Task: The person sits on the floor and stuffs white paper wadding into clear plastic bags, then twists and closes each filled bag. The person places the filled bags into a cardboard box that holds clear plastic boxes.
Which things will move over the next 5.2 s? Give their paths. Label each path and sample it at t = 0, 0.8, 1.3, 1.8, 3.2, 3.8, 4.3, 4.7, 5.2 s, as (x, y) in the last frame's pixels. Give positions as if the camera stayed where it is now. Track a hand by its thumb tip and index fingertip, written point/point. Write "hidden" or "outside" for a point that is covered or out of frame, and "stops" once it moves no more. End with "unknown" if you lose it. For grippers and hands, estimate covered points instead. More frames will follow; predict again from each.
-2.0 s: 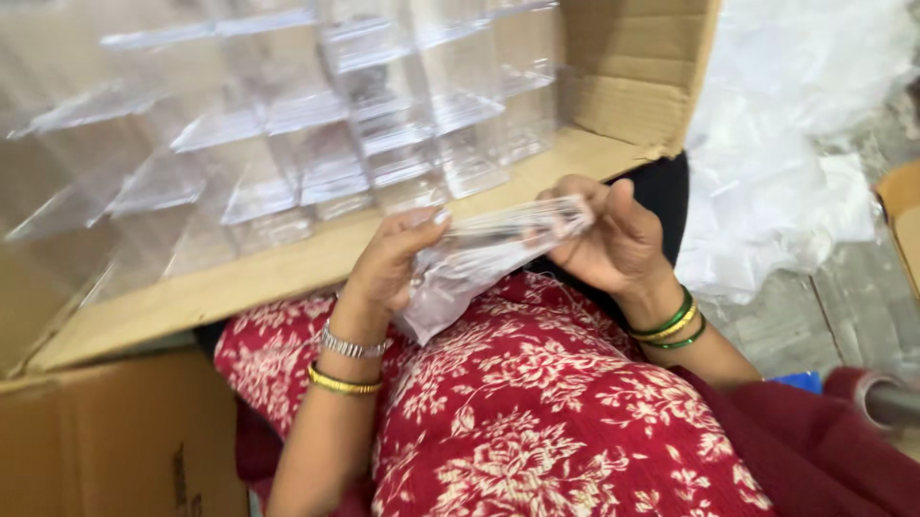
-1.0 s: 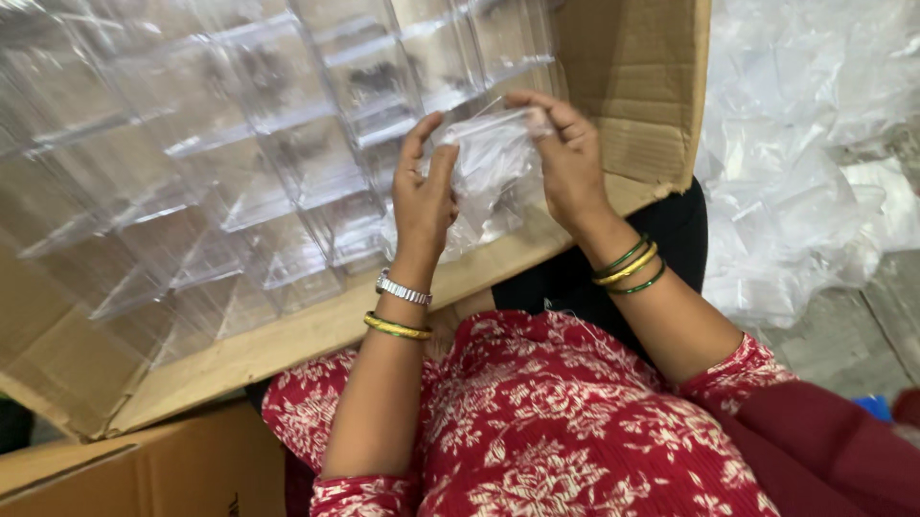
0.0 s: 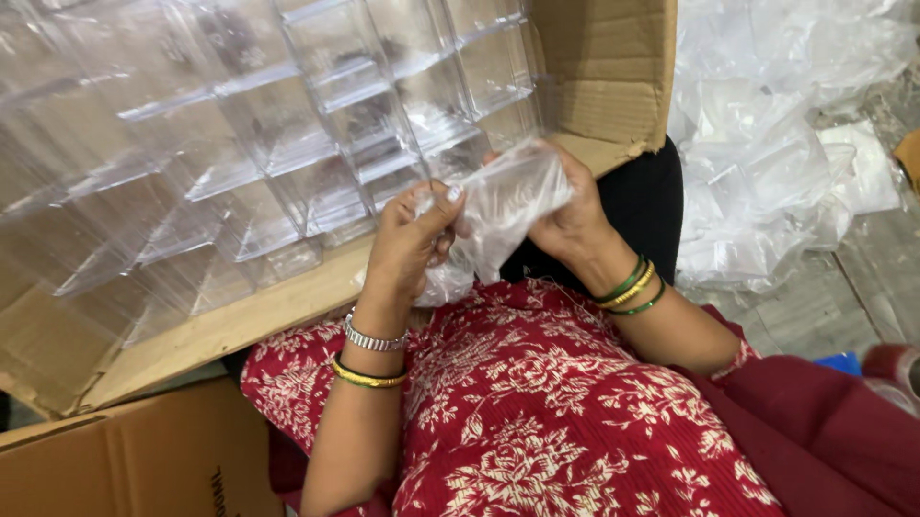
thin translucent plastic bag: (506, 201) (513, 198) (482, 246) (618, 173) hidden hidden hidden hidden hidden
thin translucent plastic bag: hidden hidden hidden (439, 268) (475, 252) (466, 248) (478, 241) (463, 212) (477, 210)
clear plastic box: (523, 181) (528, 169) (497, 208) (643, 121) hidden hidden hidden hidden hidden
clear plastic box: hidden hidden hidden hidden hidden hidden hidden (452, 157) (485, 182)
left hand: (453, 194)/(450, 204) (476, 228)/(496, 246) (428, 191)/(435, 207) (442, 208)/(417, 196) (458, 220)/(454, 206) (435, 214)/(435, 214) (408, 170)/(414, 180) (411, 167)/(402, 170) (431, 164)/(444, 172)
right hand: (547, 143)/(517, 149) (567, 120)/(526, 126) (524, 153)/(488, 156) (692, 89)/(675, 97) (497, 226)/(490, 211) (508, 194)/(502, 180) (508, 167)/(513, 149) (472, 158)/(445, 130) (510, 144)/(498, 112)

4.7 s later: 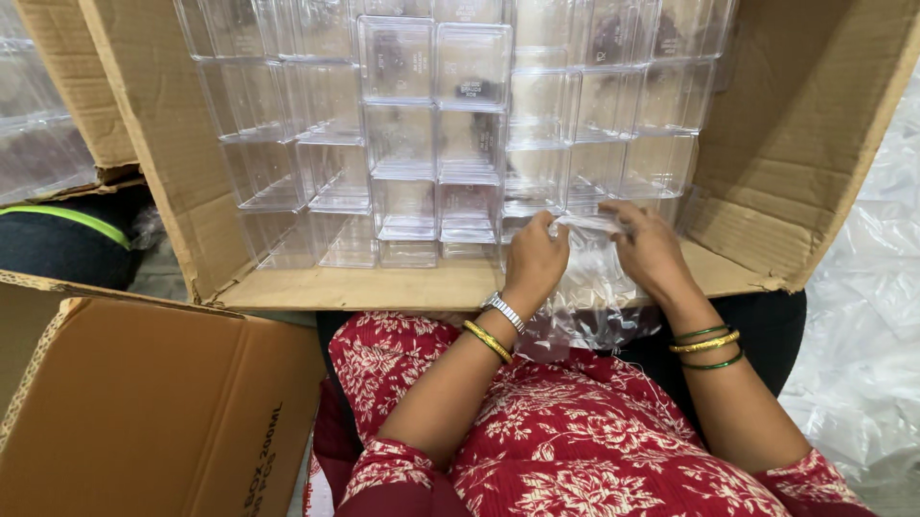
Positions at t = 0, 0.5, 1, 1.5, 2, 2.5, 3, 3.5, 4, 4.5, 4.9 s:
thin translucent plastic bag: (592, 280) (614, 285) (670, 384) outside hidden hidden hidden hidden hidden hidden hidden
thin translucent plastic bag: hidden hidden (558, 363) (575, 342) (537, 334) (545, 315) (545, 323) (515, 275) (465, 82) (486, 107) (564, 245)
clear plastic box: (601, 230) (632, 264) (666, 360) outside hidden hidden hidden hidden hidden hidden hidden
clear plastic box: (473, 66) (473, 66) (473, 66) (473, 66) (473, 66) (473, 66) (473, 66) (473, 66) (466, 53) (493, 78) (575, 229)
left hand: (565, 225)/(553, 224) (595, 231)/(600, 241) (615, 266)/(611, 270) (596, 257)/(594, 255) (599, 267)/(605, 255) (563, 269)/(570, 240) (546, 288)/(552, 308) (458, 218)/(456, 256) (435, 49)/(428, 51) (447, 67)/(448, 76) (536, 208)/(542, 216)
right hand: (618, 237)/(605, 206) (667, 240)/(665, 209) (670, 359)/(624, 338) outside (912, 269)/outside (600, 298)/(617, 298) (585, 302)/(573, 299) (576, 271)/(572, 270) (497, 47)/(486, 11) (532, 73)/(524, 39) (620, 204)/(580, 195)

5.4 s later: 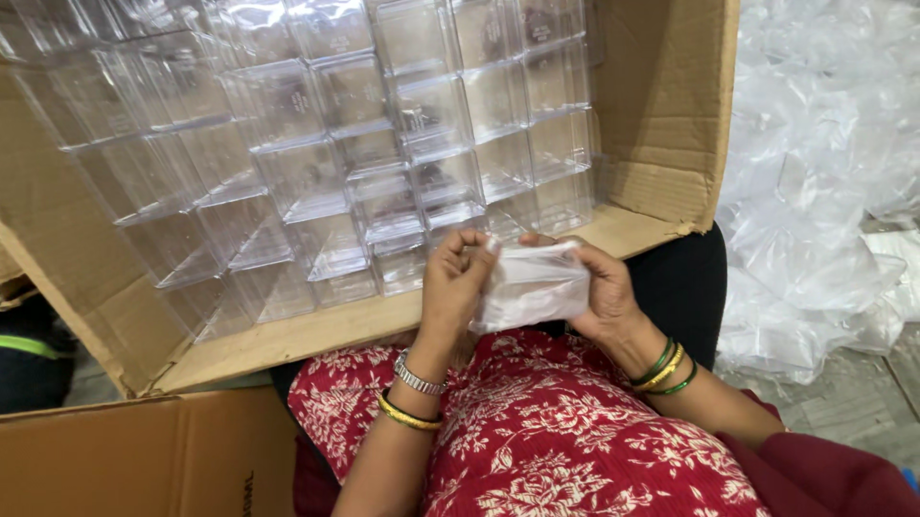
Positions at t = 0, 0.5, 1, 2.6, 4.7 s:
thin translucent plastic bag: (529, 287) (547, 329) (590, 375) hidden hidden
clear plastic box: (540, 280) (563, 312) (597, 357) hidden hidden
left hand: (491, 243)/(489, 247) (513, 259)/(507, 278) (545, 250)/(535, 255) (560, 252)/(548, 255) (562, 252)/(550, 257)
right hand: (572, 246)/(544, 243) (566, 256)/(534, 274) (599, 294)/(586, 292) unknown

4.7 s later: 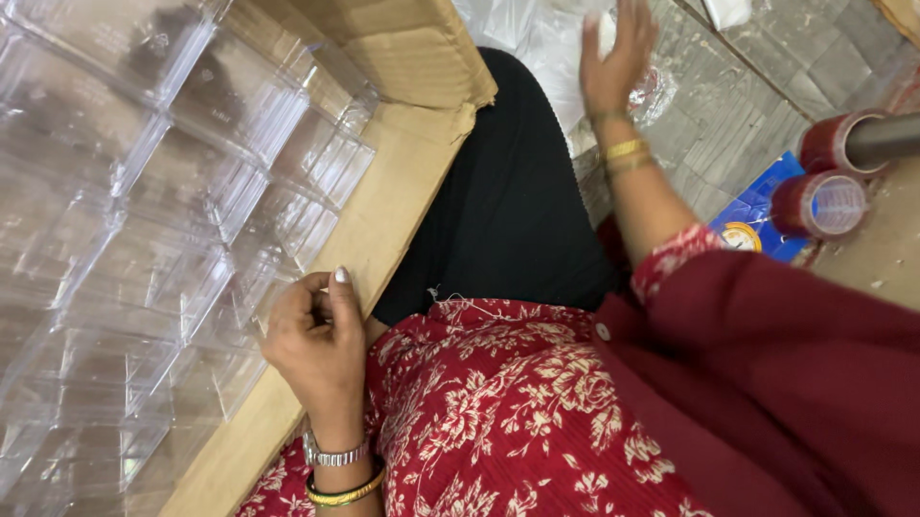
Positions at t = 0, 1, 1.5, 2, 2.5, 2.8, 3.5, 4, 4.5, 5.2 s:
stack of white plastic bags: hidden (613, 62) (595, 89) (626, 134) (623, 155) (723, 25) (270, 354) (268, 356) (351, 372) (363, 382)
clear wrapper with red print: (647, 93) (647, 93) (610, 102) (651, 144) (625, 167) (738, 72) (269, 402) (268, 394) (323, 404) (322, 397)
left hand: (339, 272)/(333, 283) (339, 298)/(332, 306) (338, 298)/(330, 307) (338, 314)/(329, 322) (336, 314)/(328, 321) (359, 321)/(333, 311) (188, 388)/(202, 314) (167, 399)/(198, 314) (246, 351)/(256, 293) (200, 398)/(250, 309)
right hand: (570, 28)/(618, 1) (506, 56)/outside (598, 95)/(651, 64) (590, 147)/(606, 136) (625, 126)/(642, 128) (729, 42)/(695, 20) (333, 337)/(282, 353) (305, 281)/(235, 290) (246, 355)/(199, 343) (298, 350)/(249, 334)

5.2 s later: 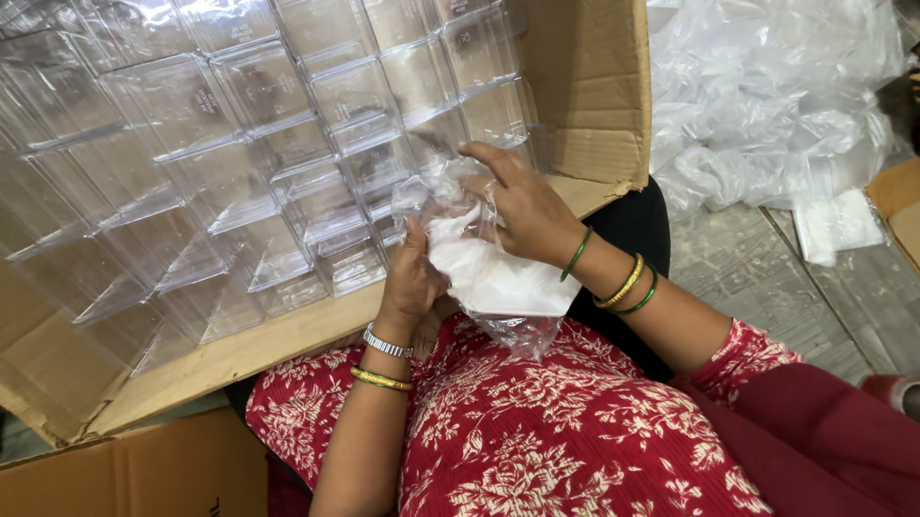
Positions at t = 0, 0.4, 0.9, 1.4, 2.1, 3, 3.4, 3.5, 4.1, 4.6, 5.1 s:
stack of white plastic bags: (496, 266) (486, 278) (484, 278) (471, 279) (433, 289) (489, 173) (453, 209) (467, 200) (509, 140) (400, 249) (396, 295)
clear wrapper with red print: (482, 247) (460, 253) (453, 254) (451, 240) (405, 213) (442, 207) (401, 191) stops
left hand: (406, 218)/(450, 200) (372, 218)/(425, 190) (375, 214)/(429, 192) (396, 222)/(354, 189) (442, 239)/(359, 169) (474, 225)/(387, 165) (475, 212)/(411, 155) (474, 207)/(402, 155) (371, 240)/(351, 206) (333, 227)/(376, 223) (380, 253)/(366, 227)
right hand: (470, 228)/(464, 195) (482, 232)/(477, 213) (479, 231)/(475, 219) (495, 200)/(468, 193) (446, 230)/(418, 215) (522, 133)/(528, 122) (475, 195)/(460, 186) (494, 186)/(484, 177) (587, 62)/(591, 81) (418, 356)/(401, 340) (425, 383)/(404, 373)

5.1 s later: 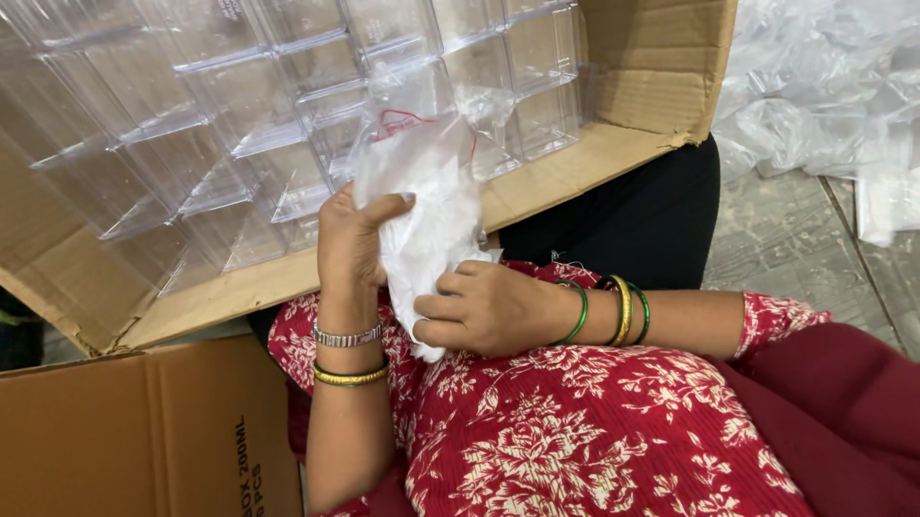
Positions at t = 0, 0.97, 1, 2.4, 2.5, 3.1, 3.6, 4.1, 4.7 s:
stack of white plastic bags: (424, 244) (440, 263) (434, 258) (455, 306) (438, 306) (483, 346) (506, 333) (490, 326) (502, 315)
clear wrapper with red print: (410, 136) (410, 136) (410, 136) (669, 234) (660, 238) (562, 321) (551, 305) (554, 293) (565, 265)
left hand: (409, 198)/(395, 169) (411, 190)/(381, 166) (391, 190)/(355, 160) (529, 338)/(562, 272) (526, 339)/(552, 303) (504, 348)/(480, 218) (502, 246)/(504, 244) (546, 306)/(541, 278) (539, 269)/(528, 248)
right hand: (448, 336)/(428, 325) (448, 241)/(439, 221) (453, 228)/(448, 207) (792, 59)/(753, 54) (747, 125)/(695, 106) (628, 266)/(565, 310) (568, 283)/(547, 265) (572, 314)/(546, 268) (595, 233)/(572, 222)

